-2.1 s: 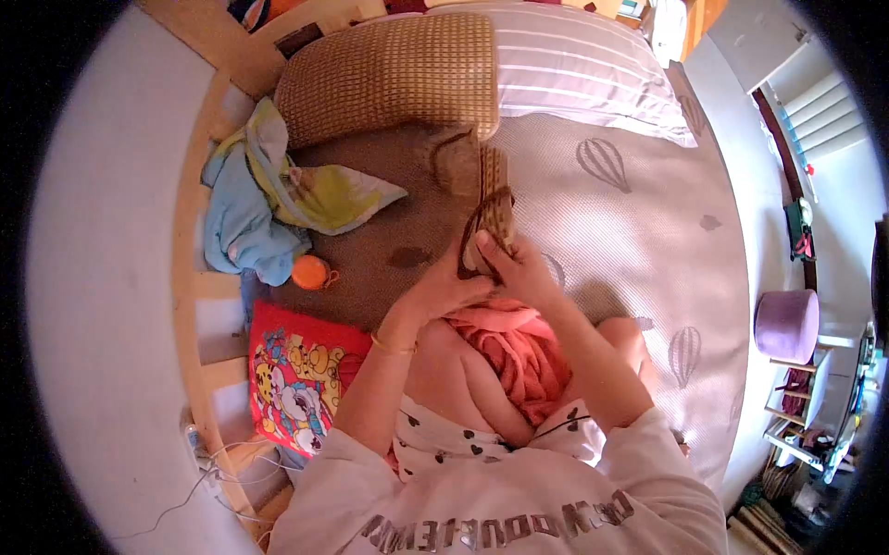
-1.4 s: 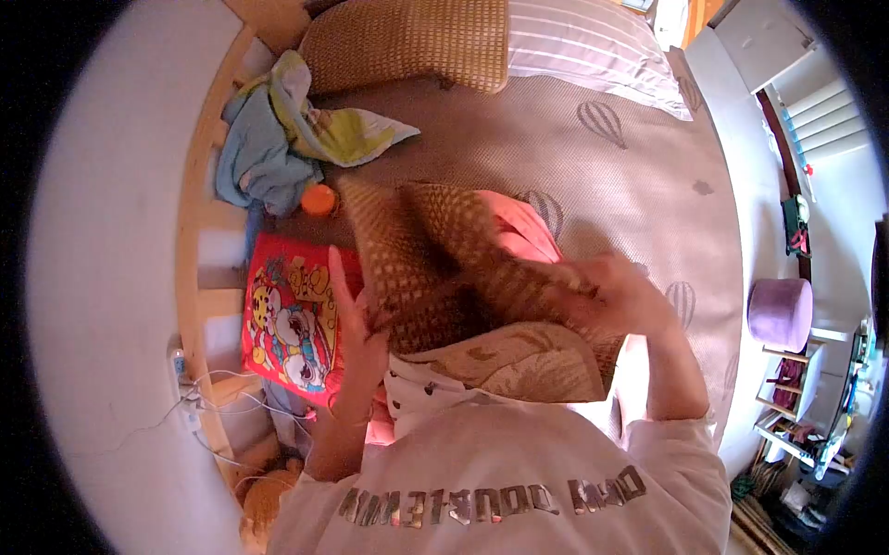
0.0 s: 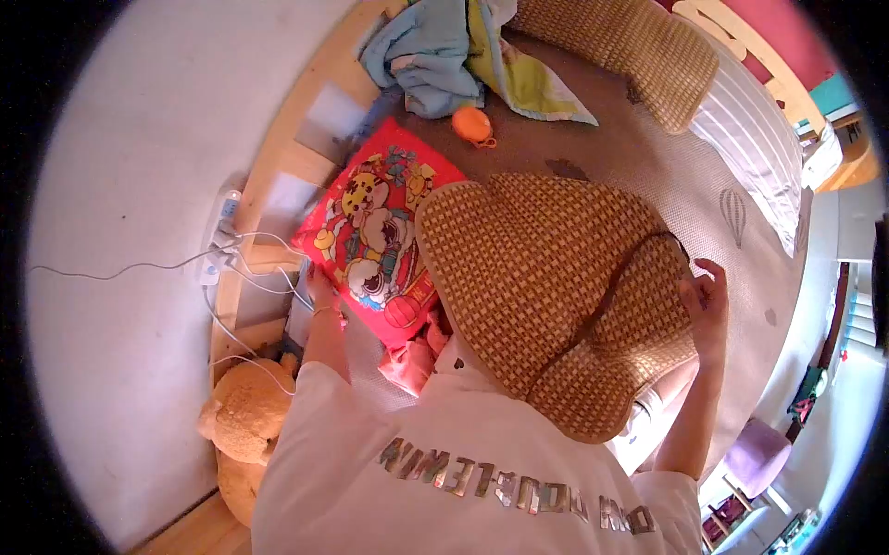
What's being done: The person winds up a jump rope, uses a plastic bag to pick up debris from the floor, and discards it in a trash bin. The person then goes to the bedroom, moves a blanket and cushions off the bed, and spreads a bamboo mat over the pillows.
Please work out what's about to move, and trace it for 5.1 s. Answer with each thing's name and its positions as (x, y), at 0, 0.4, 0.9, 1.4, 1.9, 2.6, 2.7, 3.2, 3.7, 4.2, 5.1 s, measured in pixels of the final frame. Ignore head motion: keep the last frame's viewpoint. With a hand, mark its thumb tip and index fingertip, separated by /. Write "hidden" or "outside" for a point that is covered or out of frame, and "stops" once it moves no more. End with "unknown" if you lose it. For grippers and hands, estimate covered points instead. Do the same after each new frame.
woven bamboo pillow mat with brown strap: (549, 291) (550, 283) (555, 280) (556, 286) (497, 268) stops
red cartoon cushion: (378, 229) (375, 227) (379, 226) (379, 226) (379, 226) (376, 216) (386, 193) stops
small white device on a cable: hidden hidden hidden hidden hidden hidden hidden (347, 295) (350, 264) (349, 276) (369, 270)
left hand: (318, 264)/(318, 257) (319, 270)/(322, 263) (313, 324)/(316, 317) (325, 364)/(342, 363) (302, 269)/(302, 267) (289, 299)/(301, 302) (285, 305)/(296, 311) (264, 274)/(269, 288) (301, 274)/(321, 259) (330, 279)/(335, 259) (349, 273)/(354, 257)
right hand: (688, 287)/(697, 267) (665, 271)/(683, 237) (650, 275)/(664, 240) (646, 286)/(659, 256) (494, 255)/(486, 221) (400, 286)/(377, 279) (408, 259)/(386, 252) (338, 278)/(333, 291) (352, 268)/(345, 261) (346, 280)/(334, 266) (368, 275)/(361, 258)

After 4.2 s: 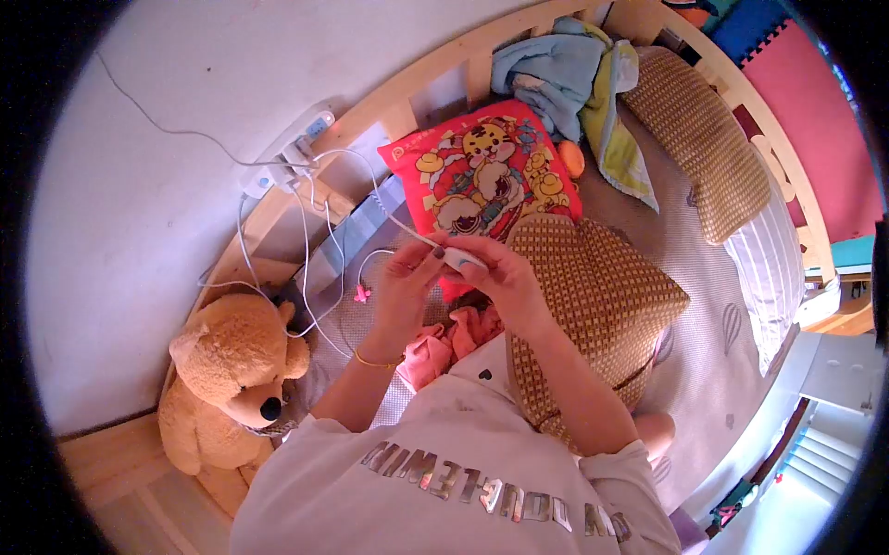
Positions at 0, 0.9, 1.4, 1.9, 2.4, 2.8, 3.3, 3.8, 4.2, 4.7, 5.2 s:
woven bamboo pillow mat with brown strap: (594, 308) (594, 308) (586, 311) (596, 337) (644, 399) (683, 514) (635, 473) (600, 532) (602, 539) (602, 545) (709, 500)
small white device on a cable: (464, 259) (475, 262) (414, 248) (403, 270) (390, 296) (378, 320) hidden hidden hidden hidden hidden
left hand: (436, 254)/(444, 236) (450, 255)/(458, 242) (432, 245)/(413, 234) (454, 251)/(448, 235) (417, 283)/(412, 256) (500, 342)/(513, 320) (677, 342)/(677, 315) (736, 274)/(716, 244) (723, 297)/(725, 252) (706, 261)/(710, 220) (679, 182)/(676, 169)
right hand: (465, 264)/(452, 244) (470, 265)/(464, 245) (495, 319)/(510, 282) (527, 345)/(535, 320) (679, 475)/(699, 463) outside (620, 517)/(635, 511) (733, 435)/(728, 427) (771, 391)/(765, 384) (715, 432)/(711, 430) (761, 467)/(763, 467)

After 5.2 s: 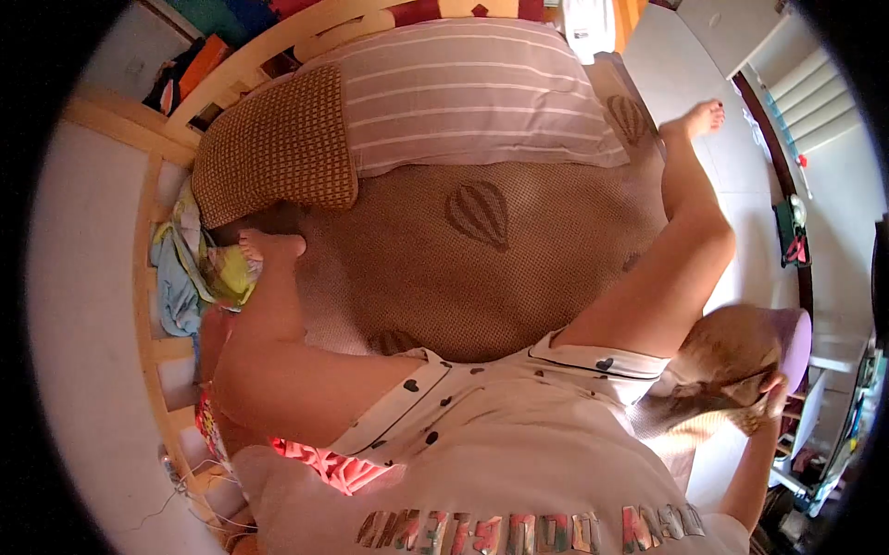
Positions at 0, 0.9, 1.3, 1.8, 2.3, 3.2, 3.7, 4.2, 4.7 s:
woven bamboo pillow mat with brown strap: (715, 368) (426, 253) (426, 253) (426, 253) (426, 253) (426, 253) (426, 253) (428, 251) (436, 232)
woven bamboo pillow mat: (278, 146) (278, 146) (260, 137) (285, 124) (287, 139) (278, 131) (279, 124) (270, 118) (270, 118)
striped pillow: (465, 104) (465, 104) (429, 78) (454, 82) stops
left hand: (238, 265)/(236, 254) (351, 151)/(320, 131) (309, 100)/(292, 97) (369, 90)/(356, 76) (240, 207)/(245, 205) (207, 201)/(210, 201) (232, 210)/(227, 211) (312, 229)/(308, 221) (286, 232)/(289, 225)
right hand: (737, 280)/(748, 263) (499, 127)/(493, 140) (507, 80)/(516, 92) (512, 113)/(517, 134) (364, 71)/(372, 80) (350, 85)/(357, 82) (357, 68)/(367, 63) (524, 188)/(545, 179) (563, 194)/(565, 189)

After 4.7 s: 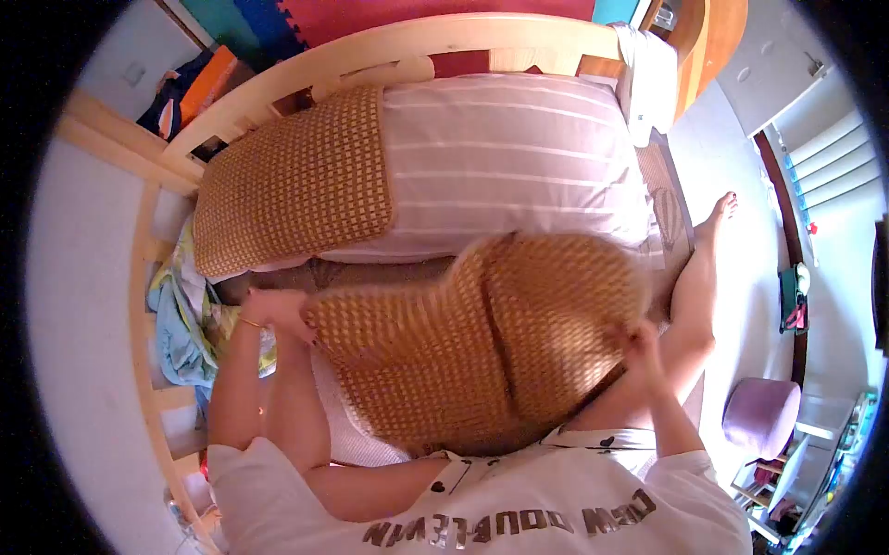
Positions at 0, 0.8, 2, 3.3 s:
woven bamboo pillow mat with brown strap: (472, 340) (490, 160) (499, 156) (490, 160)
left hand: (313, 337)/(313, 322) (352, 161)/(329, 153) (449, 179)/(448, 140) (251, 331)/(232, 295)
right hand: (609, 327)/(610, 320) (622, 154)/(630, 160) (664, 205)/(672, 183) (631, 239)/(632, 222)

